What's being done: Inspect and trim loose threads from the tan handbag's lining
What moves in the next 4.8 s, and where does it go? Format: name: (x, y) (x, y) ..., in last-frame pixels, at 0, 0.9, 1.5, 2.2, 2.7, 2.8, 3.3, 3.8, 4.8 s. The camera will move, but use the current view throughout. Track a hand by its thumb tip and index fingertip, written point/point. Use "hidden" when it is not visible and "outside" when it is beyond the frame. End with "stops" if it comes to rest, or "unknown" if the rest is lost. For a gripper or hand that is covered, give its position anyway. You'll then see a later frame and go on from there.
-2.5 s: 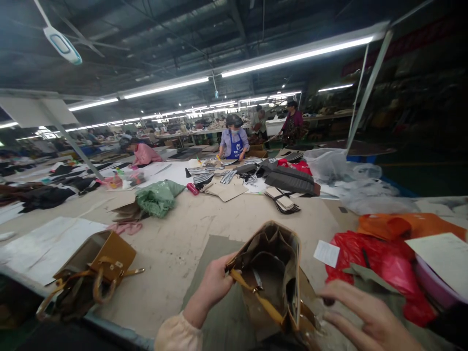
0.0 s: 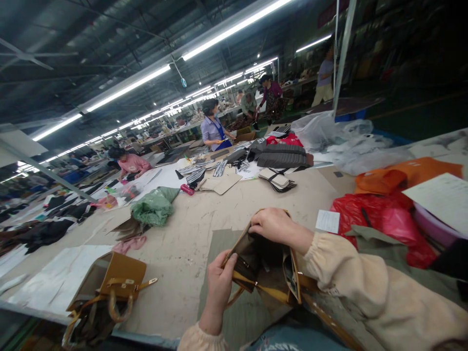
tan handbag with olive lining: (267, 268) (268, 269) (271, 274) (273, 272) (286, 293) (287, 292) (287, 290) (287, 290) (279, 278)
left hand: (236, 256)/(238, 254) (239, 260)/(237, 251) (237, 263)/(239, 259) (248, 270)/(246, 262) (253, 291)/(249, 298) (253, 288)/(252, 293) (252, 284)/(254, 292) (252, 286)/(255, 286) (249, 283)/(247, 281)
right hand: (251, 229)/(254, 230) (255, 241)/(255, 240) (246, 256)/(248, 257) (250, 254)/(256, 254) (261, 268)/(270, 270) (260, 267)/(269, 270) (254, 280)/(241, 275) (252, 277)/(252, 281) unknown

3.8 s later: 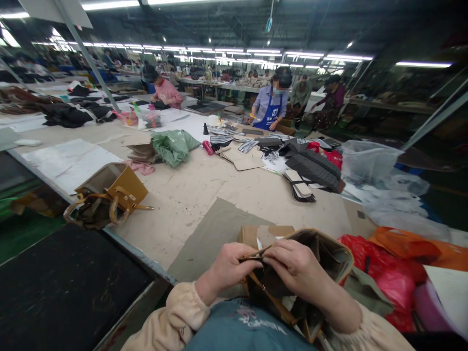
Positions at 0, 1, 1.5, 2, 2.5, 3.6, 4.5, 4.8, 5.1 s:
tan handbag with olive lining: (300, 287) (282, 270) (296, 279) (315, 291) (310, 304) (312, 308) stops
left hand: (261, 264)/(260, 265) (257, 259)/(250, 256) unknown

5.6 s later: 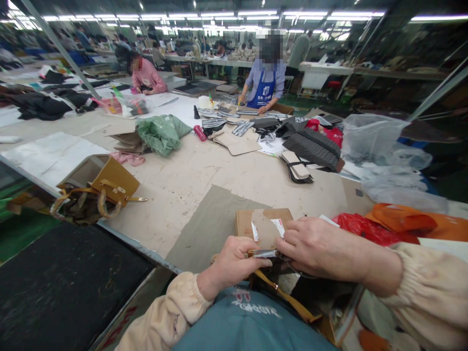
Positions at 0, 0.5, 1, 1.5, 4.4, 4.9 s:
tan handbag with olive lining: (306, 294) (304, 295) (308, 297) (309, 295) (311, 276) (318, 283)
metal scissors: (277, 253) (279, 254) (280, 255) (280, 255) (339, 299) (388, 281)
left hand: (272, 264)/(268, 263) (270, 263)/(263, 265) (272, 266)/(264, 265) (274, 265)/(266, 265) (263, 249)/(255, 258) (276, 263)/(266, 268)
right hand: (287, 254)/(290, 254) (290, 258)/(289, 254) (290, 260)/(292, 256) (290, 254)/(292, 256) (335, 297)/(333, 296) (391, 287)/(382, 257)

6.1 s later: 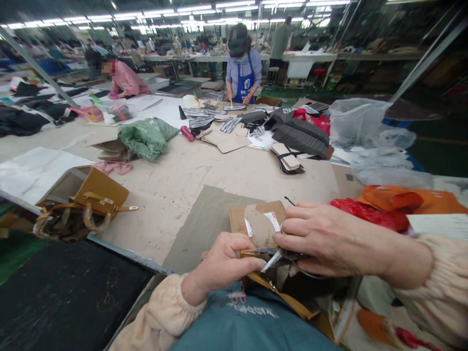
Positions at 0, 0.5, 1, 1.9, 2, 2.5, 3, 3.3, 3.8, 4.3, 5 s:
tan handbag with olive lining: (303, 294) (307, 295) (307, 292) (305, 290) (306, 290) (306, 289) (306, 285) (306, 286) (306, 285) (307, 285) (308, 263)
metal scissors: (281, 253) (283, 255) (281, 254) (277, 252) (275, 251) (276, 253) (274, 251) (272, 251) (272, 252) (272, 253) (352, 194)
left hand: (267, 263)/(254, 268) (268, 262)/(260, 268) (268, 263)/(262, 267) (269, 263)/(261, 264) (269, 263)/(261, 264) (270, 263)/(259, 265) (270, 262)/(258, 264) (270, 264)/(262, 263) (271, 263)/(261, 264) (273, 264)/(260, 266) (258, 248)/(251, 255)
right hand: (296, 257)/(289, 251) (295, 263)/(289, 257) (290, 257)/(285, 251) (288, 251)/(292, 251) (287, 254)/(291, 252) (286, 253)/(291, 251) (283, 249)/(289, 248) (280, 253)/(286, 249) (280, 248)/(287, 250) (282, 244)/(289, 250) (334, 196)/(341, 195)

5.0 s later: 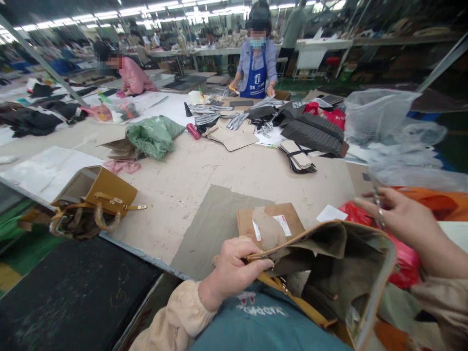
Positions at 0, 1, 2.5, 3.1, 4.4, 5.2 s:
tan handbag with olive lining: (329, 281) (316, 276) (301, 269) (305, 271) (298, 266) (294, 265)
metal scissors: (377, 200) (412, 333) hidden hidden hidden hidden
left hand: (271, 260)/(263, 266) (266, 258)/(267, 256) (263, 246)/(259, 248) (261, 247)/(258, 251) (262, 247)/(257, 243) (260, 242)/(254, 240)
right hand: (355, 202)/(362, 200) (383, 287)/(393, 264) (295, 231)/(299, 239) (293, 231)/(298, 238) (289, 223)/(295, 231) (287, 220)/(294, 227)

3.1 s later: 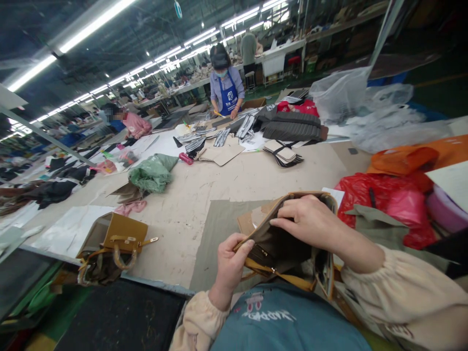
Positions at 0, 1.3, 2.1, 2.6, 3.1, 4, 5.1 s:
tan handbag with olive lining: (292, 252) (287, 250) (284, 250) (283, 249) (286, 249) (295, 249) (288, 264)
left hand: (251, 242)/(252, 247) (253, 241)/(250, 239) (251, 238)/(248, 238) (252, 238)/(249, 242) (254, 242)/(252, 243) (261, 238)/(251, 220) (249, 250)/(251, 239)
right hand: (272, 219)/(281, 225) (269, 214)/(279, 219) (267, 211)/(277, 216) (266, 210)/(277, 215) (267, 212)/(264, 202) (275, 208)/(277, 202) (268, 223)/(276, 219)

